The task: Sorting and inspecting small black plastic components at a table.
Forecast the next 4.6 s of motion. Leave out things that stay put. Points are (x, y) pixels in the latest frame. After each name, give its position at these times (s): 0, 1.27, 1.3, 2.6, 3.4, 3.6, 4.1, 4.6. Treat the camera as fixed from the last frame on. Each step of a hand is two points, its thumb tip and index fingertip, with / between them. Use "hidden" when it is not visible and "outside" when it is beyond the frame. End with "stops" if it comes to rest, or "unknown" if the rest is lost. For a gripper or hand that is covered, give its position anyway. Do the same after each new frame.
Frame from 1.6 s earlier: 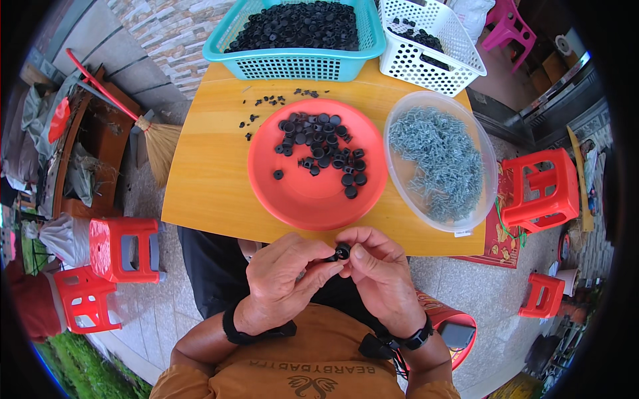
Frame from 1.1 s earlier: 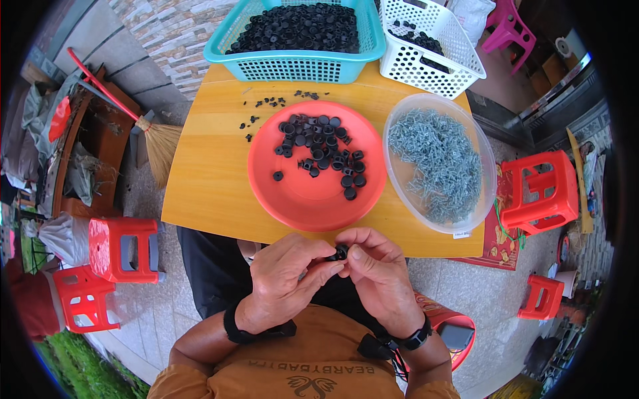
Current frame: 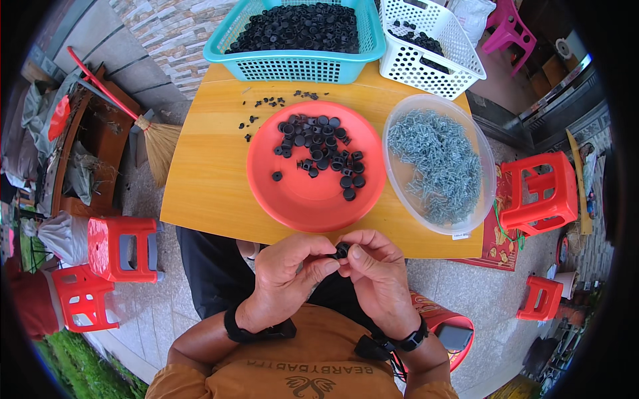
small black plastic cap component: (341, 250) (343, 250) (343, 250) (341, 253) (339, 253) (340, 256) (339, 260) (338, 267)
left hand: (336, 265)/(330, 251) (332, 267)/(328, 257) (332, 267)/(329, 257) (334, 266)/(332, 256) (336, 268)/(341, 239) (339, 269)/(342, 243) (339, 271)/(338, 247) (339, 276)/(336, 253)
right hand: (356, 249)/(349, 238) (358, 247)/(352, 238) (358, 247)/(352, 238) (355, 253)/(352, 240) (352, 261)/(353, 245) (353, 262)/(354, 247) (348, 270)/(351, 253) (340, 287)/(350, 261)

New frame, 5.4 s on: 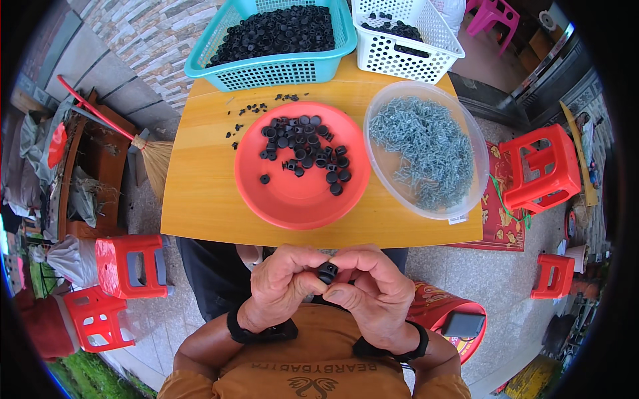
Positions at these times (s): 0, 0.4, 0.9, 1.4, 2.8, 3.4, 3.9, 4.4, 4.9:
small black plastic cap component: (327, 272) (328, 273) (330, 278) (334, 285) (335, 274) (334, 269) (336, 270) (335, 268) (341, 274)
left hand: (328, 291)/(317, 258) (323, 290)/(320, 261) (333, 290)/(323, 263) (339, 302)/(329, 271) (334, 288)/(328, 263) (332, 282)/(330, 256) (334, 281)/(335, 259) (334, 278)/(336, 259) (336, 283)/(342, 260)
right hand: (330, 293)/(337, 262) (333, 292)/(336, 260) (339, 287)/(339, 267) (344, 291)/(344, 274) (346, 283)/(347, 266) (344, 275)/(344, 260) (345, 274)/(345, 263) (344, 275)/(345, 267) (349, 280)/(352, 268)

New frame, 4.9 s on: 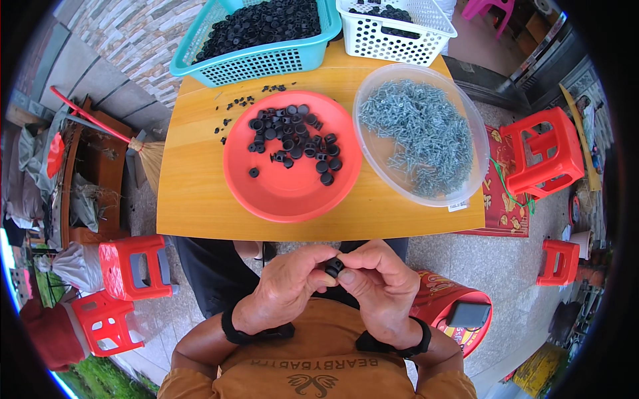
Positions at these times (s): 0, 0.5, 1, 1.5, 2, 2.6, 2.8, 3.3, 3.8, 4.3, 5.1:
small black plastic cap component: (333, 267) (329, 272) (333, 262) (366, 236) (434, 64) hidden hidden hidden hidden hidden hidden
left hand: (329, 277)/(334, 253) (330, 274)/(329, 256) (328, 271)/(332, 249) (330, 275)/(333, 268) (311, 302)/(313, 301) (313, 298)/(316, 297) (314, 289)/(312, 289) (278, 277)/(287, 277) (264, 279)/(272, 273) (259, 275)/(267, 270) (266, 277)/(273, 270)
right hand: (342, 274)/(344, 262) (337, 279)/(339, 266) (329, 280)/(335, 251) (357, 242)/(365, 228) (430, 71)/(435, 65) outside (455, 49)/(455, 49) (324, 282)/(323, 278) (301, 278)/(302, 275) (295, 283)/(298, 278) (295, 286)/(300, 279)

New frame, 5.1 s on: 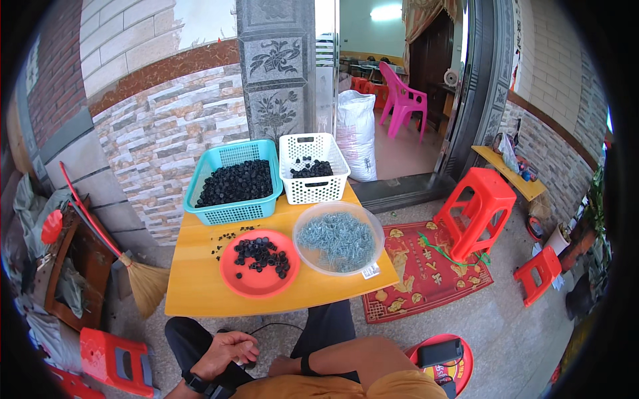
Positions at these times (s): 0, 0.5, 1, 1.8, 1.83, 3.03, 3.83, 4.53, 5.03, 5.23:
left hand: (250, 343)/(255, 343) (251, 342)/(255, 342) (257, 341)/(262, 341) (258, 337)/(262, 338) stops
right hand: (275, 379)/(279, 374) (280, 378)/(283, 375) (275, 384)/(276, 381) (272, 382)/(275, 379) (272, 382)/(275, 379) (274, 387)/(273, 385) (275, 388)/(271, 388) (274, 386)/(276, 381) stops

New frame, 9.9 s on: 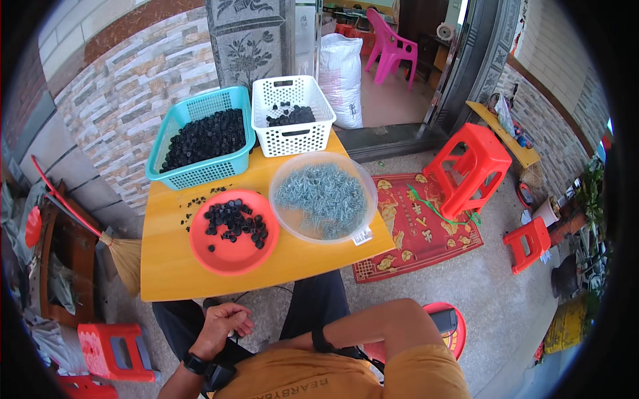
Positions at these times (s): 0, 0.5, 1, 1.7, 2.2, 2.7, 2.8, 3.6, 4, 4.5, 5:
right hand: (264, 356)/(266, 361) (264, 354)/(265, 361) (271, 356)/(272, 353) (267, 350)/(269, 348) (266, 354)/(268, 352) (265, 358)/(267, 353) (263, 357)/(265, 351) (267, 349)/(269, 346) (261, 347)/(263, 345) (265, 347)/(268, 345) (265, 356)/(266, 353)

